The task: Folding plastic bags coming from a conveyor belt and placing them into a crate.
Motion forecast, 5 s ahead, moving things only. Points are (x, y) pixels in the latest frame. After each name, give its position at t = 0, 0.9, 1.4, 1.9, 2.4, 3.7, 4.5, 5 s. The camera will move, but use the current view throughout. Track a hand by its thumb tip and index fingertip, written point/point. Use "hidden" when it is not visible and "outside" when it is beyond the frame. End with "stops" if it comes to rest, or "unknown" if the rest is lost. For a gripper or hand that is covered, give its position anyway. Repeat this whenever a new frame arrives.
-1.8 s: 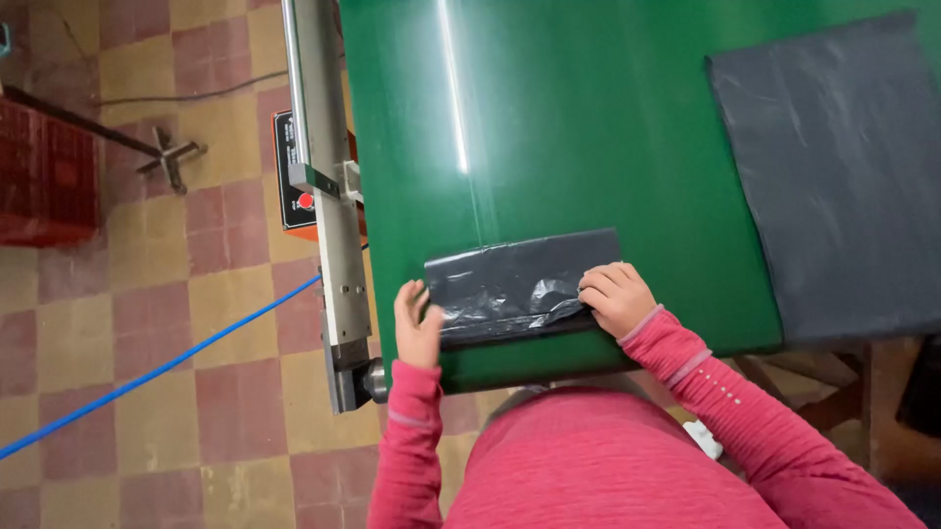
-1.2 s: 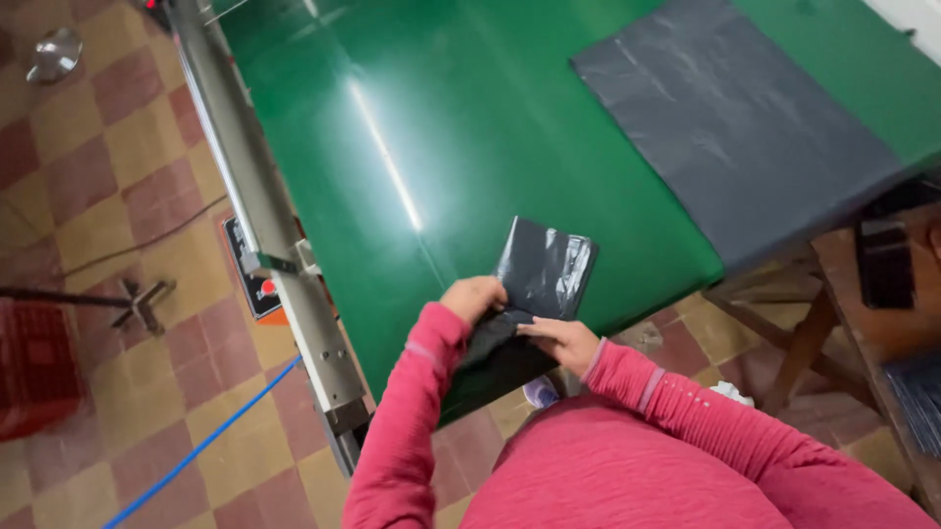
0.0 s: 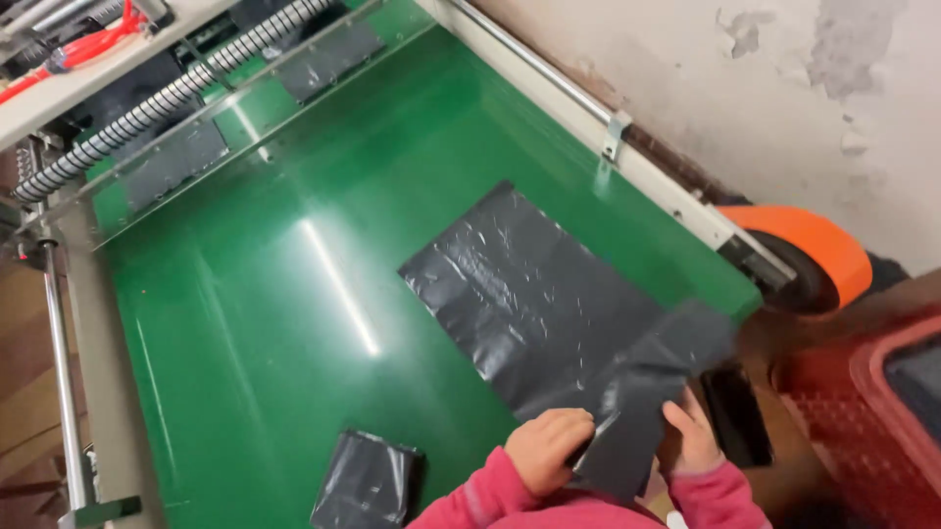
black plastic bag: (366, 482) (366, 482) (366, 482) (366, 482) (366, 482) (450, 468) (660, 490) outside
black plastic bag: (559, 331) (479, 257) (461, 297) (484, 297) (524, 320) outside outside outside
left hand: (577, 456)/(594, 427) (411, 283)/(400, 281) (400, 355)/(441, 328) (500, 392)/(489, 379) (517, 341)/(534, 360) (401, 479)/(378, 475) outside/(671, 523) unknown
right hand: (667, 403)/(657, 366) (467, 230)/(452, 211) (501, 283)/(497, 279) (547, 341)/(533, 329) (576, 399)/(558, 381) (467, 471)/(467, 443) (737, 492)/(744, 466) outside

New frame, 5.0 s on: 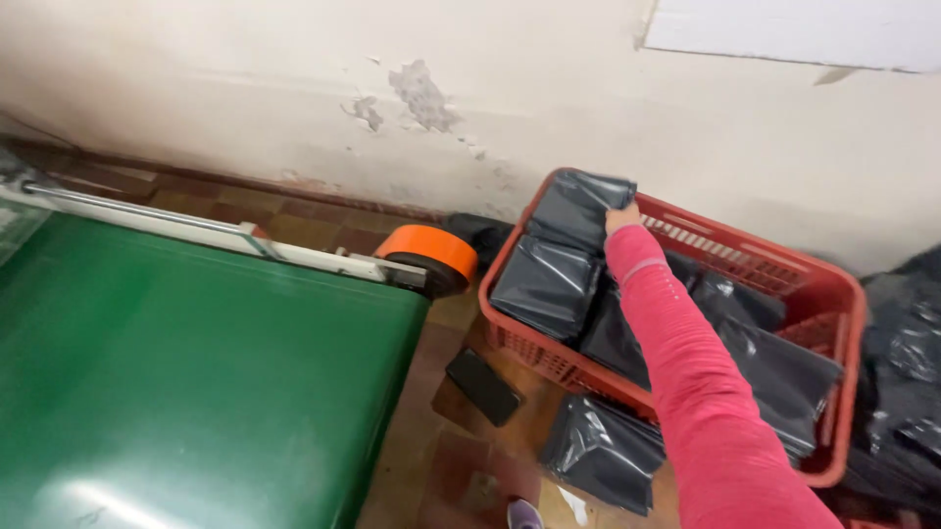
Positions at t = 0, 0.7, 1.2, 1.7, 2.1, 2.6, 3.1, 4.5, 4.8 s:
right hand: (618, 209)/(632, 199) outside/(305, 520) outside outside outside outside outside outside outside

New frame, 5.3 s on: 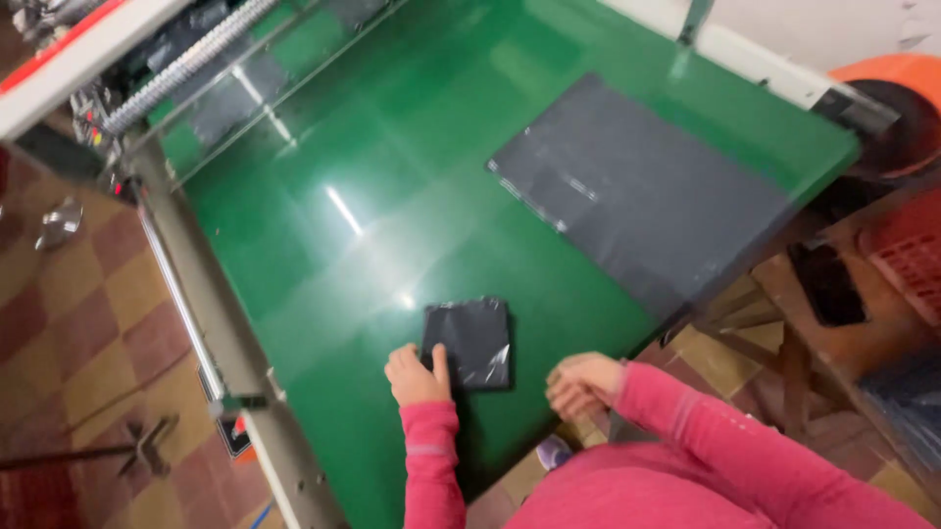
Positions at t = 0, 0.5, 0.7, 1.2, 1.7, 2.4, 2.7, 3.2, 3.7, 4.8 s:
black plastic bag: (469, 345) (453, 302) (453, 302) (453, 302) (453, 302) (453, 302) (453, 302) (453, 302) (453, 302) (562, 304)
black plastic bag: (640, 198) (659, 145) (707, 117) (617, 78) (613, 69) (655, 68) (684, 61) (702, 108) (565, 219) (638, 330)
left hand: (449, 348)/(430, 352) (681, 301)/(706, 280) (700, 268)/(716, 243) (531, 124)/(517, 124) (551, 111)/(529, 114) (605, 218)/(589, 190) (638, 207)/(632, 208) (653, 139)/(634, 139) (547, 233)/(534, 222) (568, 300)/(564, 280)
right hand: (561, 369)/(555, 392) (715, 310)/(692, 306) (794, 265)/(772, 249) (623, 49)/(621, 36) (595, 68)/(591, 53) (676, 164)/(668, 150) (652, 213)/(637, 188) (714, 175)/(704, 168) (601, 231)/(592, 204) (597, 305)/(603, 262)

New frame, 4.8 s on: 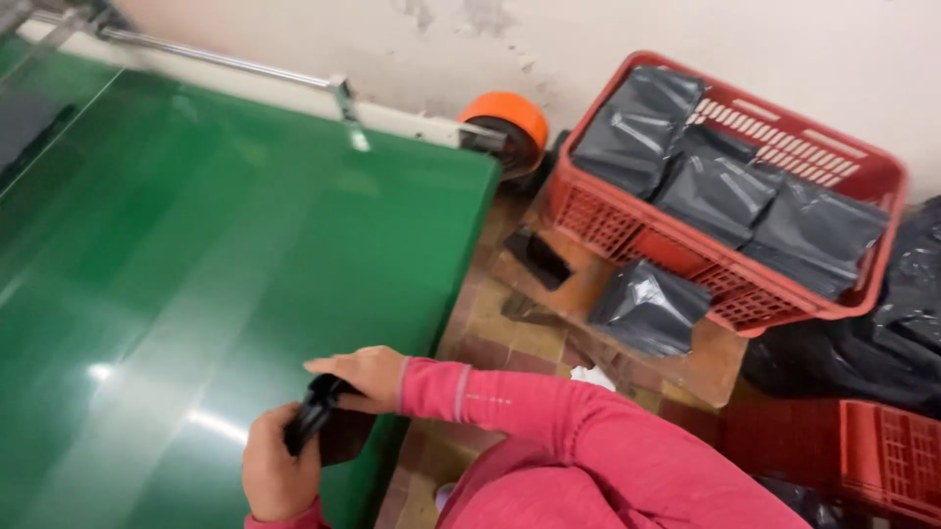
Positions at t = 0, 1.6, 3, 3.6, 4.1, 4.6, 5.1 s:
black plastic bag: hidden outside outside outside outside outside (346, 457)
left hand: (308, 421)/(289, 408) (444, 448)/(450, 467) outside outside outside outside (253, 528)/outside
right hand: (337, 404)/(313, 368) (524, 280)/(503, 281) (250, 497)/(244, 484) (218, 497)/(202, 482) outside outside (342, 479)/(331, 480)

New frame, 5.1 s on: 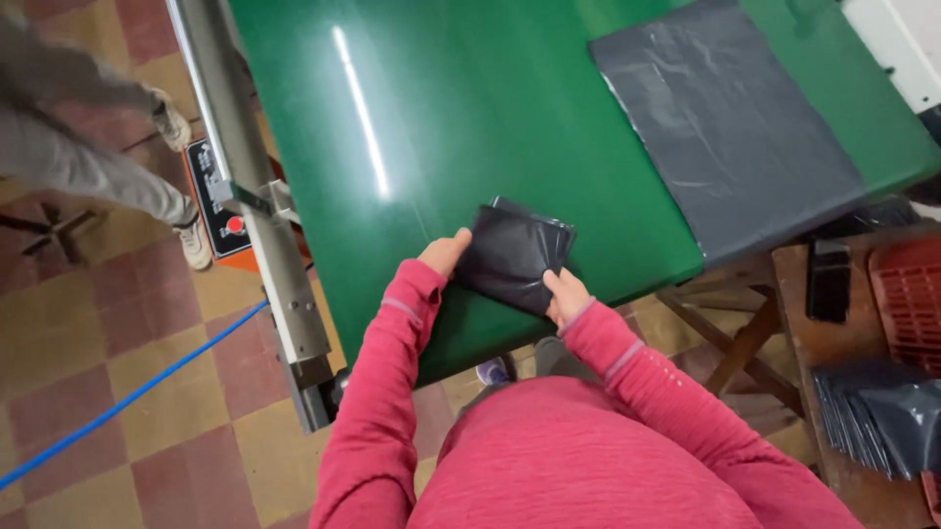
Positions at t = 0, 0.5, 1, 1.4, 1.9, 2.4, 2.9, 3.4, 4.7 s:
black plastic bag: (516, 257) (475, 263) (456, 270) (456, 270) (456, 270) (456, 270) (456, 270) (456, 270) (548, 222)
black plastic bag: (723, 129) (723, 129) (748, 127) (703, 60) (673, 62) (696, 48) (724, 53) (723, 101) (539, 212)
left hand: (471, 238)/(469, 261) (580, 263)/(561, 244) (758, 279)/(775, 267) (626, 76)/(619, 88) (598, 74)/(580, 86) (568, 91)/(600, 88) (649, 160)/(645, 149) (685, 84)/(668, 114) (527, 197)/(501, 181)
right hand: (542, 275)/(531, 266) (666, 293)/(655, 301) (784, 316)/(767, 308) (887, 95)/(893, 104) (659, 14)/outside (721, 74)/(721, 64) (709, 132)/(701, 107) (729, 150)/(721, 136) (561, 226)/(570, 199)

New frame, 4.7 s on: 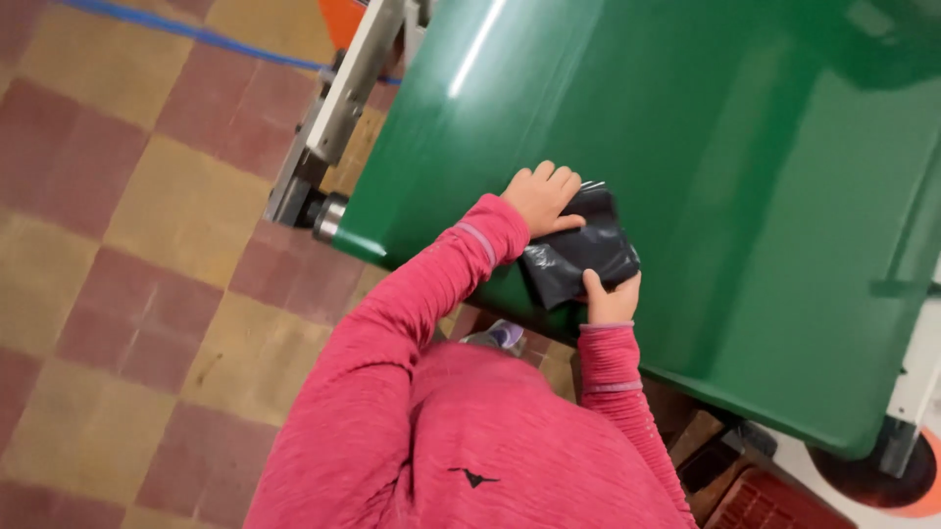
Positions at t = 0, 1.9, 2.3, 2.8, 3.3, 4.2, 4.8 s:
black plastic bag: hidden hidden outside outside (627, 229) (665, 335) (548, 251)
right hand: (587, 270)/(615, 252) outside (660, 454)/(696, 427) (610, 332)/(609, 324) (624, 346)/(617, 344) (688, 399)/(643, 393) (614, 197)/(642, 169)

